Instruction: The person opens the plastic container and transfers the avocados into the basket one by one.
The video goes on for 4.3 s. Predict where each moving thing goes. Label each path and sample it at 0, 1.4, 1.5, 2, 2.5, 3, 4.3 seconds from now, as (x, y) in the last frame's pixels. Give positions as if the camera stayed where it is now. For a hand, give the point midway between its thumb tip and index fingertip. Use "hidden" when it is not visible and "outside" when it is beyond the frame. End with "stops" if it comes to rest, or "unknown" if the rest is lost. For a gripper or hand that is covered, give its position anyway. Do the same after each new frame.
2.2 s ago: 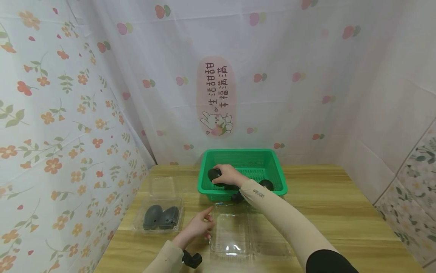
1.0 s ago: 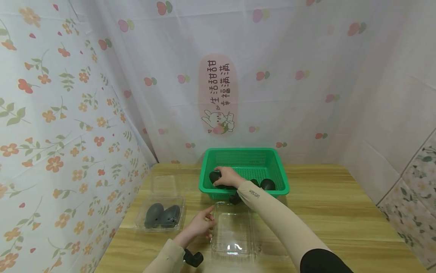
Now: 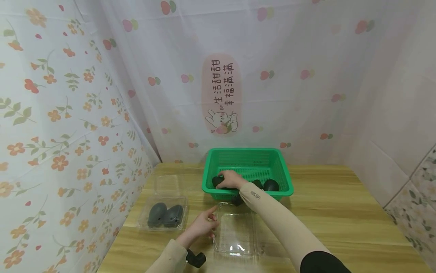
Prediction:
right hand: (218, 182) (222, 185) (222, 185) (223, 183) (228, 176) (242, 183) (259, 224)

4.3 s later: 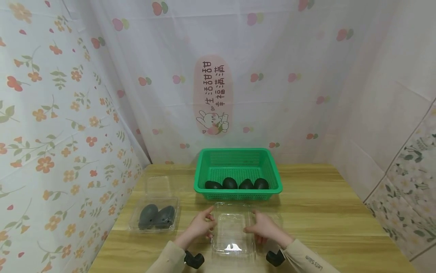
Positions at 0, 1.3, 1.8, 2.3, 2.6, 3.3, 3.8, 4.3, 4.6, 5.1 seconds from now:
empty clear plastic clamshell container: (249, 232) (261, 231) (265, 228) (276, 227) (284, 229) (299, 231) (308, 227) (315, 219) (315, 214) (316, 207)
left hand: (217, 216) (178, 203) (171, 205) stops
right hand: (250, 221) (262, 219) (270, 216) (282, 218) (292, 221) (310, 226) (319, 222) (324, 215) (324, 209) (322, 199)

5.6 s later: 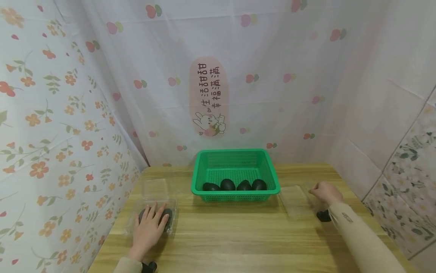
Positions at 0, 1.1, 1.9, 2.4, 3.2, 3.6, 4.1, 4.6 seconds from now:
clear plastic clamshell container with two avocados: (154, 219) (154, 219) (154, 219) (160, 222) (167, 226) stops
right hand: (316, 194) (315, 190) (310, 179) (270, 187) (196, 225) (180, 231) (175, 232) (176, 232)

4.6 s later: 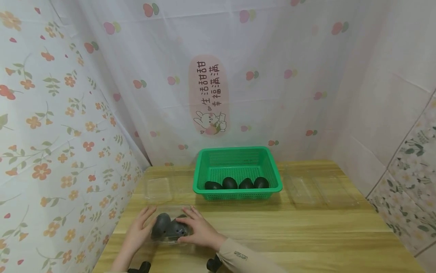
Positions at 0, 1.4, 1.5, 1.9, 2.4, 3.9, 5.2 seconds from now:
clear plastic clamshell container with two avocados: (171, 226) (190, 225) (192, 225) (199, 225) (209, 224) (231, 224) (232, 223)
left hand: (157, 213) (177, 221) (180, 221) (186, 222) (197, 221) (222, 220) (222, 220)
right hand: (178, 231) (201, 230) (203, 230) (211, 230) (223, 230) (249, 229) (230, 233)

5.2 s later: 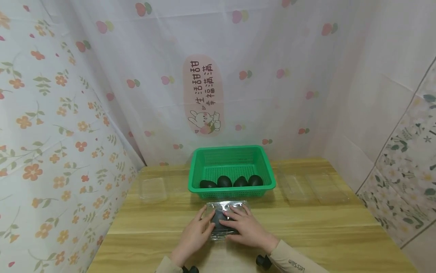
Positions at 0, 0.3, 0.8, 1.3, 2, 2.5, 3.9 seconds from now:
right hand: (225, 231) (224, 230) (224, 230) (220, 229) (218, 228) (218, 228) (219, 218)

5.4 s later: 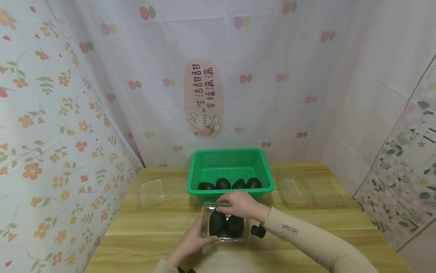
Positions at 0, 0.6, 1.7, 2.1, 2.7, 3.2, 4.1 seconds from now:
clear plastic clamshell container with two avocados: (225, 224) (224, 223) (228, 228) (230, 228) (233, 228) (238, 228) (240, 229)
right hand: (219, 208) (222, 201) (236, 198) (244, 196) (254, 196) (264, 202) (274, 218)

